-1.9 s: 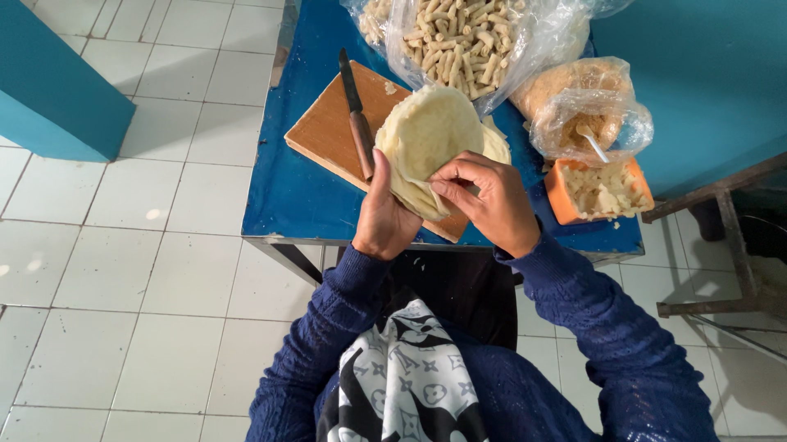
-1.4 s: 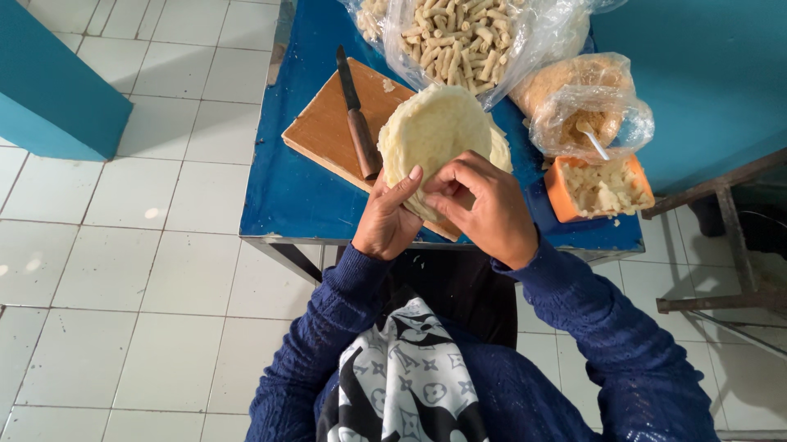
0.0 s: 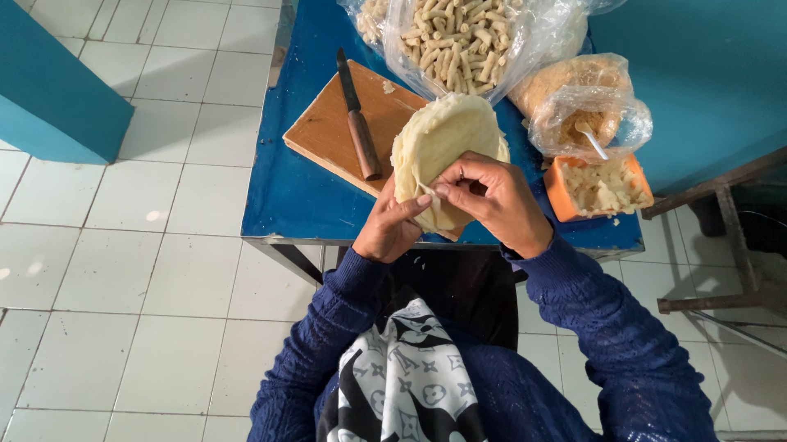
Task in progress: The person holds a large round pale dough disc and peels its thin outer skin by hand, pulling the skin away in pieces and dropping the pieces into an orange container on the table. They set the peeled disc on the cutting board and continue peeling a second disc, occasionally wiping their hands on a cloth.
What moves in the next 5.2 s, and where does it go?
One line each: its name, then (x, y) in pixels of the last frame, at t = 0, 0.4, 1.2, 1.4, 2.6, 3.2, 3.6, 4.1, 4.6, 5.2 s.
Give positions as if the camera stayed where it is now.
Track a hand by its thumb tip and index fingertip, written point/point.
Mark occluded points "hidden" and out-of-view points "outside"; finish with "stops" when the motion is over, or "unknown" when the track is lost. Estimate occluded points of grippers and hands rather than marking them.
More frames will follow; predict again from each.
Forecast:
stack of round pale dough wrappers: (445, 153) (444, 149) (452, 149) (451, 154) (449, 169) (414, 164) (364, 158) (359, 142) (421, 129) (426, 127)
thin round dough wrapper: hidden hidden hidden (452, 157) (495, 167) (494, 180) (564, 139) (483, 145) (503, 110) (503, 110)
left hand: (425, 200)/(425, 151) (427, 202)/(427, 148) (427, 192)/(433, 146) (430, 187)/(433, 150) (422, 189)/(427, 152) (376, 177)/(391, 153) (328, 181)/(337, 154) (326, 164)/(331, 137) (389, 138)/(398, 109) (393, 145)/(420, 123)
right hand: (442, 190)/(438, 188) (438, 190)/(439, 186) (443, 186)/(449, 182) (455, 182)/(459, 182) (515, 159)/(499, 145) (541, 178)/(524, 166) (596, 135)/(581, 123) (474, 175)/(464, 158) (434, 188)/(440, 159) (428, 164)/(434, 159)

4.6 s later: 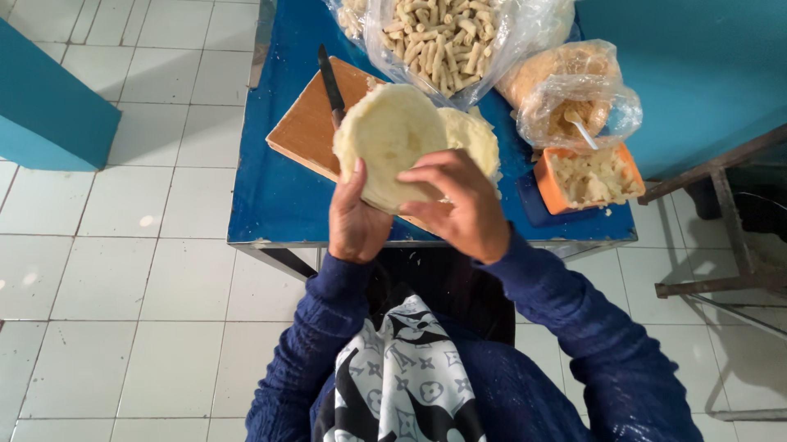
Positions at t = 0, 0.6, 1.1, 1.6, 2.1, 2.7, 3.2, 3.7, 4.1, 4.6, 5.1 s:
stack of round pale dough wrappers: (390, 146) (394, 143) (412, 166) (424, 181) (411, 189) (379, 180) (320, 164) (316, 167) (325, 165) (330, 170) (339, 172)
thin round dough wrapper: hidden hidden (416, 162) (457, 171) (461, 187) (474, 185) (537, 129) (453, 162) (448, 162) stops
left hand: (355, 158)/(365, 123) (360, 164)/(390, 136) (393, 182)/(395, 148) (391, 182)/(402, 155) (374, 180)/(386, 157) (341, 183)/(354, 160) (274, 186)/(284, 157) (271, 189)/(281, 158) (280, 187)/(292, 159) (287, 192)/(299, 164) (296, 191)/(303, 163)
right hand: (407, 209)/(411, 178) (399, 184)/(405, 177) (440, 150)/(439, 155) (446, 155)/(444, 149) (474, 167)/(451, 161) (526, 181)/(507, 170) (579, 120)/(565, 106) (457, 197)/(440, 167) (465, 137)/(461, 118) (451, 117)/(463, 109) (457, 112)/(452, 82)

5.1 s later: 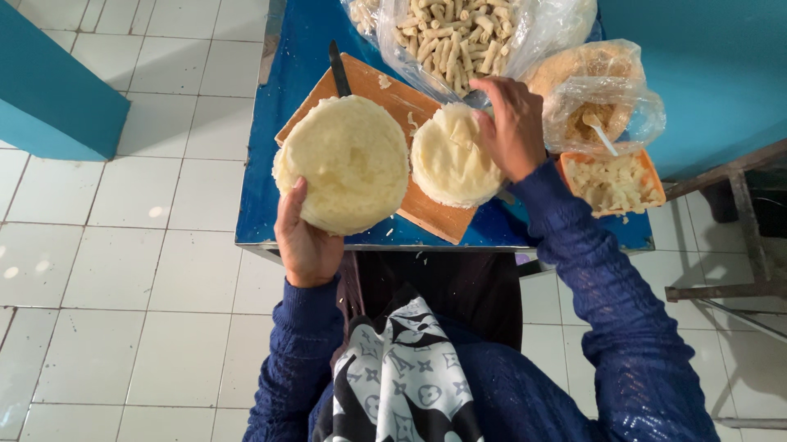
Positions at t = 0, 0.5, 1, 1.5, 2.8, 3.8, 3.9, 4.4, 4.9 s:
stack of round pale dough wrappers: (343, 165) (378, 146) (396, 145) (403, 149) (414, 160) (431, 179) (432, 183) (432, 189) (444, 199)
thin round dough wrapper: (457, 155) (485, 141) stops
thin round dough wrapper: hidden hidden hidden (356, 199) (365, 200) (406, 231) (411, 235) (486, 190) (512, 192)
left hand: (297, 184)/(306, 155) (310, 168)/(349, 128) (346, 168)/(379, 134) (389, 184)/(384, 144) (390, 173)/(395, 144) (406, 197)/(410, 153) (406, 197)/(408, 154) (406, 189)/(413, 148) (426, 195)/(431, 153)
right hand: (470, 104)/(466, 72) (440, 136)/(435, 111) (399, 185)/(404, 182) (425, 177)/(419, 184) (428, 204)/(432, 200) (414, 209)/(436, 169) (420, 198)/(438, 172) (503, 154)/(496, 163) (467, 165)/(478, 151)

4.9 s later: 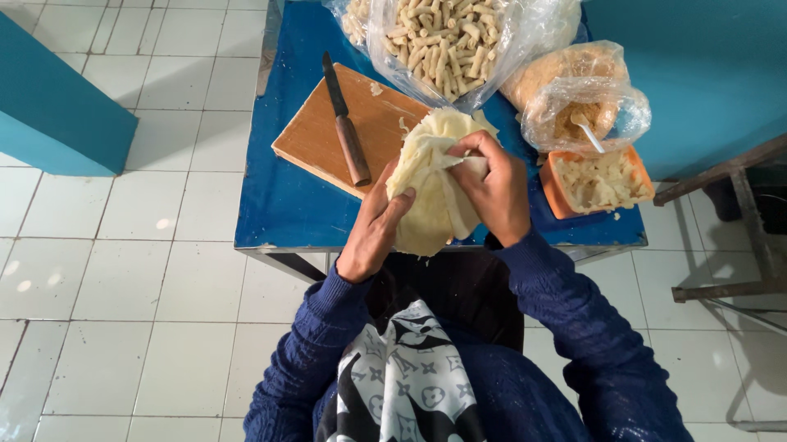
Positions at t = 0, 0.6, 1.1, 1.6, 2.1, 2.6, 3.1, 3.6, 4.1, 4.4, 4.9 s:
stack of round pale dough wrappers: (427, 196) (403, 200) (367, 181) (312, 162) (348, 155) (404, 156) (405, 156) (409, 158) (410, 161) (415, 164) (417, 163)
thin round dough wrapper: (453, 176) (456, 200) (471, 182) (434, 157) stops
left hand: (409, 193)/(414, 155) (367, 188)/(382, 164) (319, 181)/(338, 156) (245, 179)/(273, 147) (282, 171)/(322, 139) (345, 156)/(374, 132) (390, 170)/(398, 141) (405, 190)/(400, 142) (406, 191)/(401, 147) (407, 191)/(404, 147) (413, 198)/(405, 146)
right hand: (449, 166)/(459, 152) (491, 175)/(472, 170) (541, 166)/(520, 156) (449, 177)/(440, 158) (434, 201)/(426, 175) (408, 196)/(410, 188) (403, 212)/(410, 192) (420, 190)/(422, 192) (436, 184)/(433, 192) (435, 189)/(432, 190) (432, 198)/(431, 196)

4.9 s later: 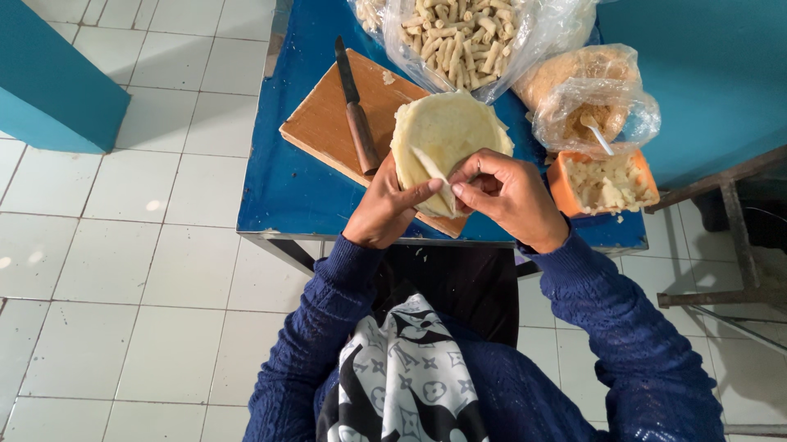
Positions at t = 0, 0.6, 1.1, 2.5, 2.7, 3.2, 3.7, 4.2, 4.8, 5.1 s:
stack of round pale dough wrappers: (445, 150) (447, 146) (450, 153) (436, 180) (430, 184) (371, 163) (350, 131) (414, 121) (440, 125) (440, 127)
thin round dough wrapper: (443, 165) (448, 152) (451, 155) (482, 173) (492, 175) (587, 102) (480, 142) (498, 129) stops
left hand: (441, 186)/(433, 133) (441, 194)/(427, 123) (442, 207)/(427, 128) (413, 160)/(426, 144) (400, 163)/(415, 147) (319, 141)/(342, 123) (283, 140)/(312, 113) (358, 143)/(391, 115) (396, 142)/(434, 122) (396, 146)/(428, 125)
right hand: (457, 188)/(456, 186) (451, 201)/(456, 191) (458, 190)/(458, 189) (506, 148)/(488, 141) (526, 159)/(503, 151) (601, 99)/(593, 81) (476, 180)/(462, 158) (493, 147)/(493, 120) (437, 164)/(446, 157) (442, 157)/(451, 148)

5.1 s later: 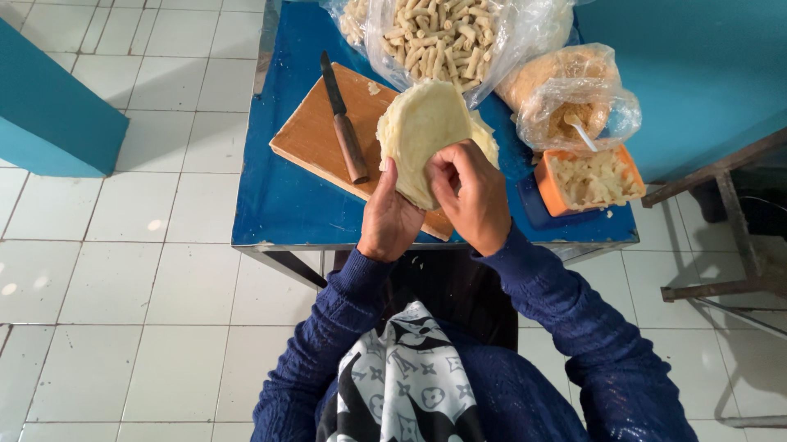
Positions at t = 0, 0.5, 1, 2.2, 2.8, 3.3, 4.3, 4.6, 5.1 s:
stack of round pale dough wrappers: (425, 140) (428, 142) (419, 141) (405, 155) (385, 157) (330, 147) (396, 164) (392, 159) (397, 155)
thin round dough wrapper: hidden hidden (428, 138) (452, 153) (458, 168) (449, 127) (455, 163) stops
left hand: (385, 160)/(415, 138) (398, 171)/(418, 145) (401, 173)/(418, 146) (365, 170)/(378, 143) (340, 165)/(359, 142) (286, 167)/(302, 139) (338, 165)/(371, 141) (346, 165)/(382, 143) (377, 169)/(389, 149)
right hand: (429, 168)/(437, 160) (415, 179)/(431, 174) (420, 170)/(426, 163) (463, 139)/(453, 122) (496, 165)/(475, 154) (466, 159)/(456, 145) (404, 212)/(403, 200) (387, 207)/(393, 189) (416, 149)/(420, 146)

